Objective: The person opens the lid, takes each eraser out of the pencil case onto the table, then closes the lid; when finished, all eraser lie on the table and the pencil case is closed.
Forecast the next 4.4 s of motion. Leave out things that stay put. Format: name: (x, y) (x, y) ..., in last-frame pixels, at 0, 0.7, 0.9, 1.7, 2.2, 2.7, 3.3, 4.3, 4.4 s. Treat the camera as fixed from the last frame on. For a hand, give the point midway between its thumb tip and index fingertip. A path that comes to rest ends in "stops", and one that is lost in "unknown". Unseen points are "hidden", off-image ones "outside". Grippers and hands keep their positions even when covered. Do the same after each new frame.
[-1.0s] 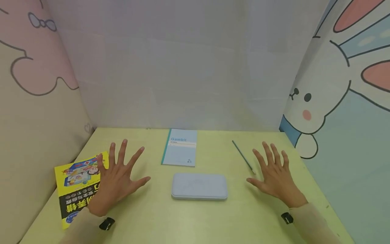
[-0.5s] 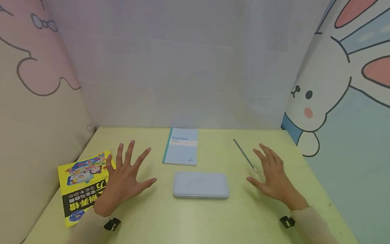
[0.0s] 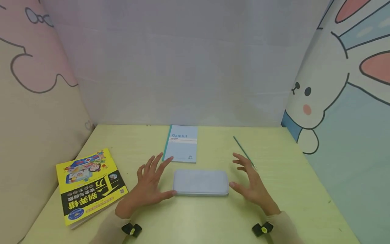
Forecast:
left hand: (173, 174) (185, 181) (185, 181) (183, 179) (183, 179) (182, 179) (182, 180) (179, 178) (179, 178)
right hand: (232, 169) (212, 183) (210, 184) (204, 184) (205, 184) (206, 185) (208, 181) (224, 161) (224, 159)

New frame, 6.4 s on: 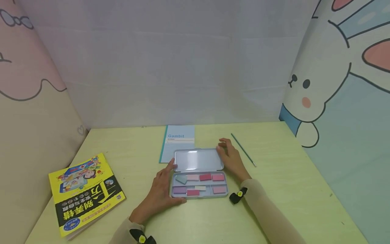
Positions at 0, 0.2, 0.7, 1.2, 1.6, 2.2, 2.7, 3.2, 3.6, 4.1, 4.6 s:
pink eraser: (218, 177) (218, 177) (218, 177) (218, 177) (216, 176) (217, 176) (217, 176) (216, 177) (216, 175) (231, 164) (236, 165)
right hand: (218, 143) (219, 144) (225, 151) (217, 165) (216, 174) (216, 177) (215, 178) (215, 179) (215, 175) (229, 164) (234, 165)

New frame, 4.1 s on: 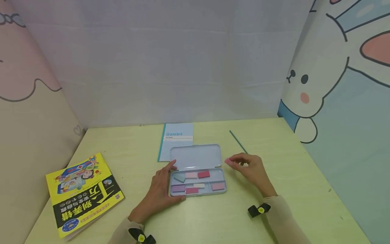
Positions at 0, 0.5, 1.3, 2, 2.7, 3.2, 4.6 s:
right hand: (227, 162) (233, 162) (233, 162) (222, 164) (210, 174) (209, 174) (207, 169)

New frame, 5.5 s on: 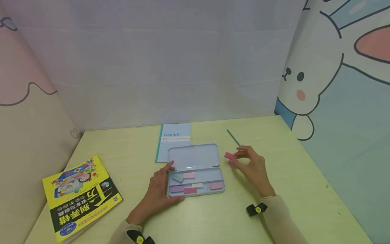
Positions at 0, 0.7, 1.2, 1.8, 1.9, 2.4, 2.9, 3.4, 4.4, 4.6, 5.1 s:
dark pink eraser: (230, 157) (239, 158) stops
pale pink eraser: (189, 175) (189, 175) (189, 175) (189, 175) (189, 175) (189, 175) (189, 175) (189, 176) (202, 171) (210, 171) (226, 166)
right hand: (233, 155) (242, 157) (230, 157) (208, 168) (206, 169) (197, 172) (194, 173) (191, 173) (205, 168) (213, 168) (230, 164)

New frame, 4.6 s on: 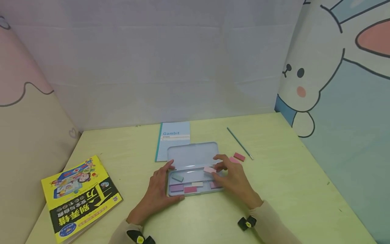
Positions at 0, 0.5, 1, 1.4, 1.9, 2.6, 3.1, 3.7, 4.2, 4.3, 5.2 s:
pale pink eraser: (210, 170) (226, 165) (231, 166) stops
light pink eraser: (215, 184) (215, 184) (215, 184) (215, 184) (215, 184) (216, 185) (215, 185) (218, 180) (231, 170) (236, 169) (247, 165)
right hand: (213, 167) (230, 163) (233, 163) (228, 163) (217, 178) (215, 182) (213, 184) (217, 176) (230, 167) (234, 164) (249, 161)

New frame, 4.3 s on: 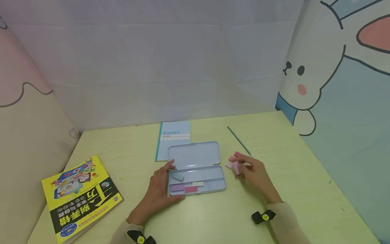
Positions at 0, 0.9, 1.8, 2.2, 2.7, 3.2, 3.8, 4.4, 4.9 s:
light pink eraser: (236, 167) (248, 164) (248, 165) (248, 165) (248, 165) (248, 165) (248, 165) (248, 165) hidden
light blue eraser: (178, 177) (178, 177) (178, 177) (178, 177) (178, 177) (177, 177) (180, 170) (198, 153) (215, 142)
right hand: (235, 163) (249, 160) (210, 164) (189, 171) (178, 173) (175, 176) (179, 169) (195, 153) (214, 142)

